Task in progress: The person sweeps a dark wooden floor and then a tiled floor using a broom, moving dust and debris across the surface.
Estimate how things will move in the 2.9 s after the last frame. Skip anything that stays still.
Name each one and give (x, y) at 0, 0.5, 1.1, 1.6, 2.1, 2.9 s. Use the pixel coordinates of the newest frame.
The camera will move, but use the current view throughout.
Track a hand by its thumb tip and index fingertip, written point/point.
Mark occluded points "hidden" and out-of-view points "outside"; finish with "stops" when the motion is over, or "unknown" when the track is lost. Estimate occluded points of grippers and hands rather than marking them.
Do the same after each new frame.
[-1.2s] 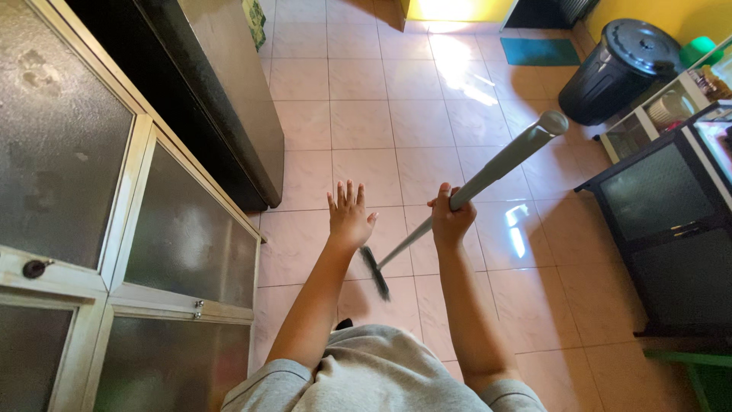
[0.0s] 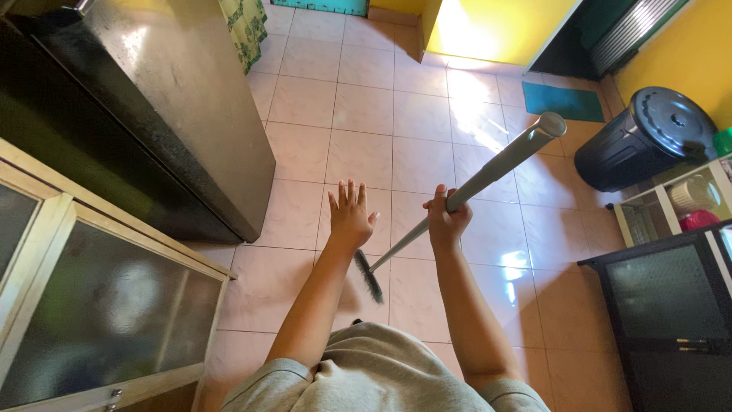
gray long-handled broom: (452, 204) (450, 166) (417, 101) (399, 71) (401, 30) outside
left hand: (376, 214)/(361, 183) (381, 185)/(366, 156) (358, 123)/(347, 96) (343, 105)/(332, 80) (347, 69)/(333, 47) (369, 44)/(353, 25)
right hand: (441, 185)/(442, 206) (440, 151)/(439, 169) (409, 86)/(407, 103) (393, 55)/(391, 74) (392, 17)/(392, 32) outside/(412, 2)

